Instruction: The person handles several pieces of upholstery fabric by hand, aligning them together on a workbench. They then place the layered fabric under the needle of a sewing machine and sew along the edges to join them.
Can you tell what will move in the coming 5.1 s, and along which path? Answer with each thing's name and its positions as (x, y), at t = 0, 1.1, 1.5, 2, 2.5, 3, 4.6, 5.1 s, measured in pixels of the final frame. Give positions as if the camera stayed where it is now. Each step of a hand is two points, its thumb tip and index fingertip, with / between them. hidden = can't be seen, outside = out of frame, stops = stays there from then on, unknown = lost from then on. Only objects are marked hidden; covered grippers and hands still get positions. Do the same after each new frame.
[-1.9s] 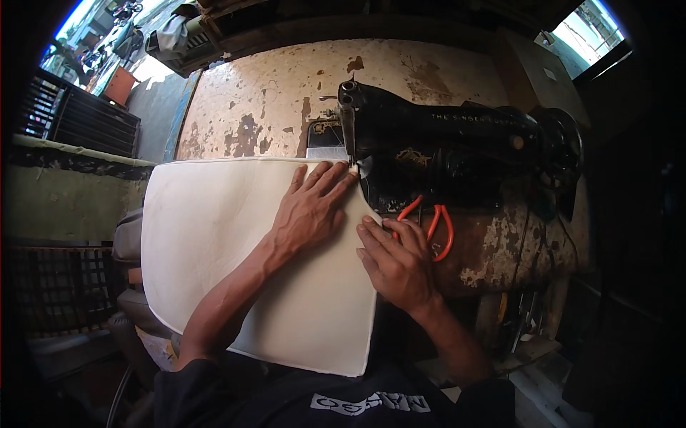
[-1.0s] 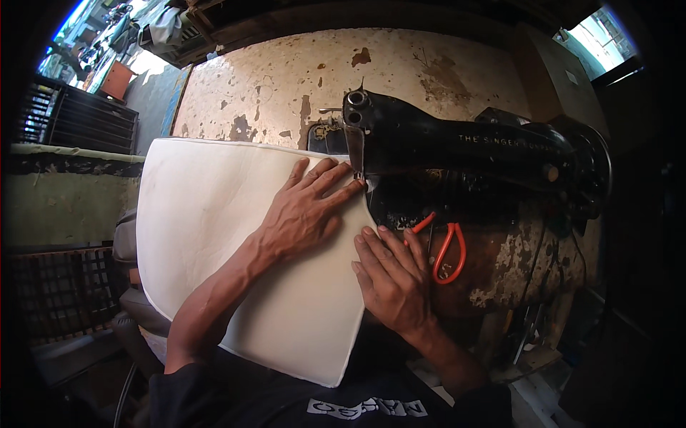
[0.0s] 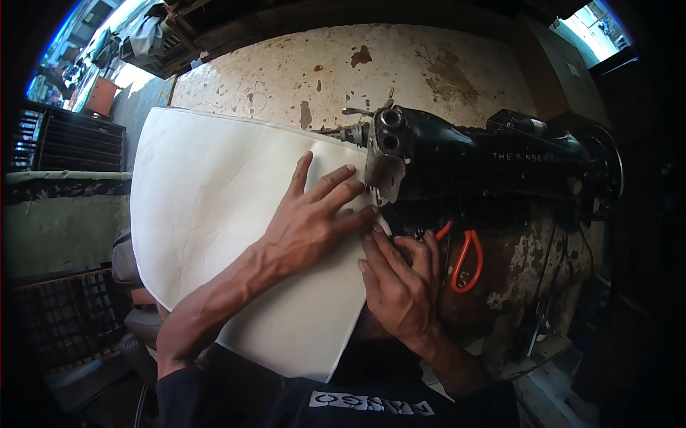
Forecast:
cream upholstery fabric panel with dark backing: (249, 227) (246, 192) (245, 193) (244, 194) (241, 188) (242, 184) (244, 184) (248, 260)
left hand: (344, 235)/(375, 214) (349, 261)/(365, 227) (338, 257)/(360, 223) (340, 253)/(360, 218) (339, 247)/(361, 212) (339, 241)/(361, 207) (216, 214)/(208, 179) (321, 353)/(330, 327)
right hand: (369, 267)/(371, 241) (377, 270)/(375, 242) (387, 273)/(384, 249) (396, 237)/(381, 206) (403, 229)/(378, 200) (401, 223)/(378, 198) (397, 111)/(385, 95) (407, 328)/(404, 317)

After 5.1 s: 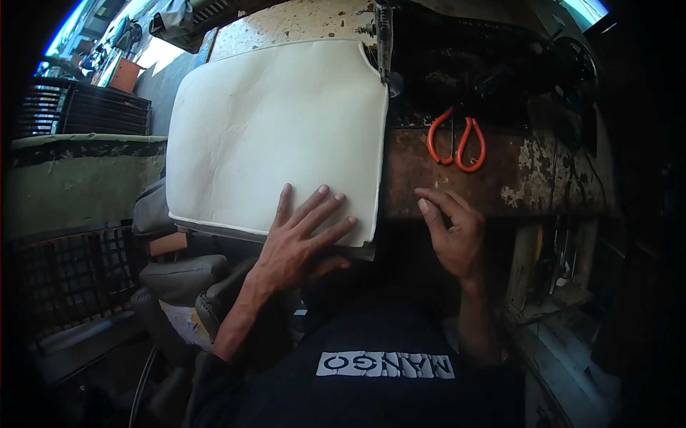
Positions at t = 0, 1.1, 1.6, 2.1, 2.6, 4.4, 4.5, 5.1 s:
cream upholstery fabric panel with dark backing: (279, 141) (279, 133) (283, 135) (289, 141) (274, 139) (296, 157) (298, 156) (293, 157)
left hand: (338, 250)/(349, 213) (303, 236)/(304, 224) (297, 220)/(299, 206) (312, 265)/(318, 250) (373, 128)/(388, 100) (370, 138)/(388, 110) stops
right hand: (425, 205)/(422, 195) (358, 232)/(351, 217) (362, 239)/(360, 227) (367, 247)/(367, 237) (365, 249)/(361, 242) (412, 247)/(398, 230) (409, 249)/(397, 233) (397, 252)/(392, 240)

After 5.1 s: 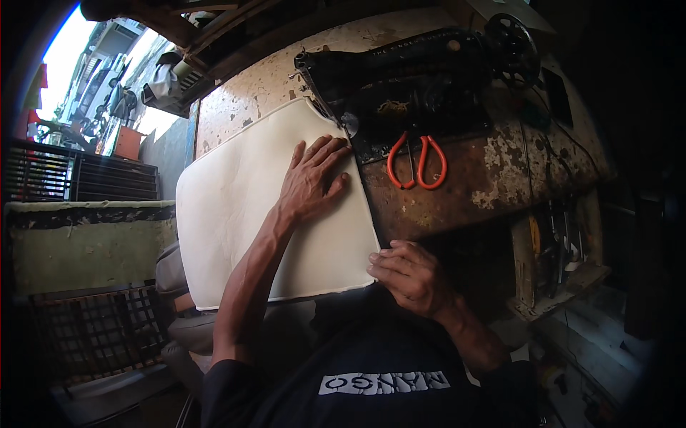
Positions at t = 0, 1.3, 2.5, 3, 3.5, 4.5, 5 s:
cream upholstery fabric panel with dark backing: (274, 212) (268, 185) (275, 184) (273, 185) (268, 180) (265, 147) (260, 135)
left hand: (341, 177)/(348, 147) (338, 163)/(346, 135) (357, 226)/(361, 192) (357, 227)/(362, 191) (356, 220)/(359, 186) (344, 186)/(348, 155) (341, 171)/(343, 149)
right hand: (381, 279)/(372, 268) (379, 255)/(365, 240) (378, 255)/(374, 247) (384, 256)/(376, 248) (382, 246)/(374, 239) (372, 212)/(362, 203) (368, 191)/(359, 185)

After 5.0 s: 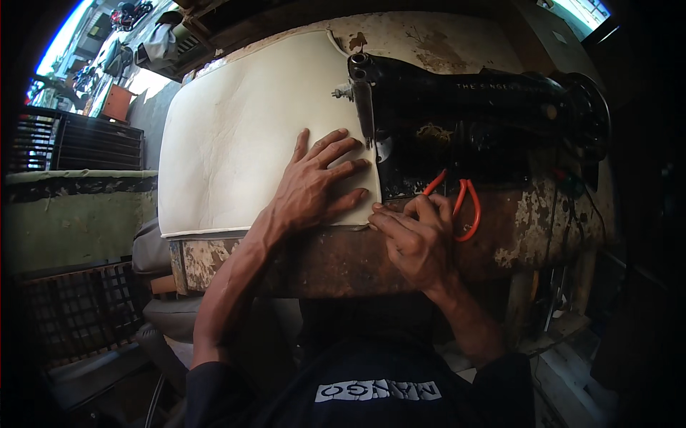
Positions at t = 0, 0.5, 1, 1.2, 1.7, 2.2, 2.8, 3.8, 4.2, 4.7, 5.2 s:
cream upholstery fabric panel with dark backing: (266, 135) (261, 120) (262, 108) (257, 105) (259, 101) (259, 98) (255, 98) (248, 101) (251, 100) (252, 97) (231, 187)
left hand: (359, 194)/(364, 166) (360, 172)/(357, 149) (361, 151)/(358, 124) (360, 144)/(352, 118) (357, 172)/(362, 161) (353, 166)/(364, 156) (353, 163)/(366, 153) (360, 159)/(369, 150) (296, 162)/(310, 139) (210, 177)/(217, 154) (242, 291)/(253, 264)
right hand: (388, 225)/(380, 219) (384, 201)/(378, 195) (379, 181)/(376, 171) (378, 178)/(376, 168) (380, 172)/(378, 163) (396, 163)/(396, 155) (398, 162)/(396, 153) (615, 116)/(605, 124) (608, 149)/(599, 147) (434, 51)/(388, 38) (402, 105)/(406, 100)

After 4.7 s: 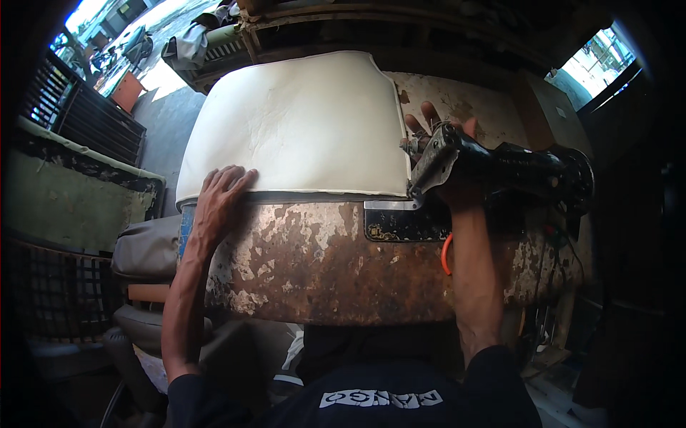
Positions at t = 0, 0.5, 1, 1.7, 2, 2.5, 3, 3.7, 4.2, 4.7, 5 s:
cream upholstery fabric panel with dark backing: (300, 126) (274, 208) (291, 237) (306, 301) (315, 290) (286, 276) (285, 285) (301, 299) (302, 295) (299, 292) (299, 290)
left hand: (239, 193)/(254, 172) (262, 314)/(281, 287) (266, 312)/(286, 277) (366, 358)/(349, 349) (362, 354)/(357, 338) (373, 221)/(396, 199) (383, 231)/(397, 200) (382, 229)/(399, 199) (382, 226)/(396, 200) (382, 224)/(396, 216) (388, 235)/(397, 220)
right hand: (470, 123)/(440, 107) (429, 162)/(430, 158) (304, 305)/(294, 276) (343, 336)/(333, 331) (378, 325)/(381, 306) (391, 267)/(381, 248) (422, 211)/(415, 200) (404, 287)/(399, 266) (406, 287)/(397, 268) (401, 286)/(394, 264) (401, 295)/(395, 273)

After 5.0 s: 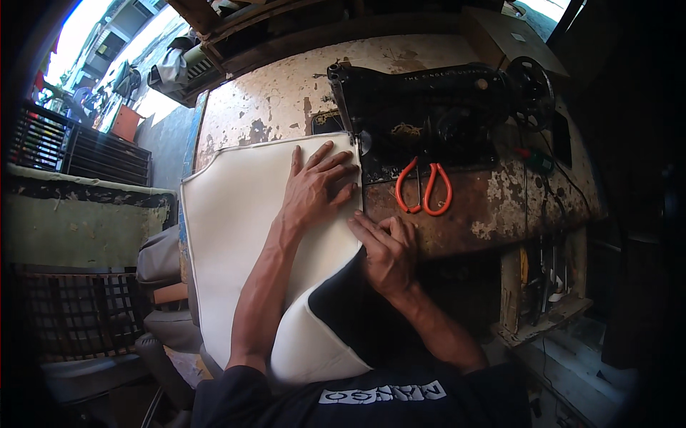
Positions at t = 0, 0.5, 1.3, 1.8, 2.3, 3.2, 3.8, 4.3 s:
cream upholstery fabric panel with dark backing: (268, 246) (268, 240) (271, 222) (276, 225) (282, 240) (282, 243) (282, 253) (282, 249)
left hand: (347, 187)/(355, 171) (352, 183)/(354, 166) (345, 162)/(339, 148) (340, 147)/(334, 133) (207, 217)/(193, 214) (197, 210)/(194, 214) (336, 181)/(341, 157) (358, 198)/(360, 170)
right hand: (366, 241)/(354, 219) (370, 234)/(358, 212) (367, 204)/(355, 187) (369, 193)/(358, 177) (375, 180)/(363, 165) (371, 312)/(371, 303) (369, 255)/(350, 237) (378, 280)/(360, 266)

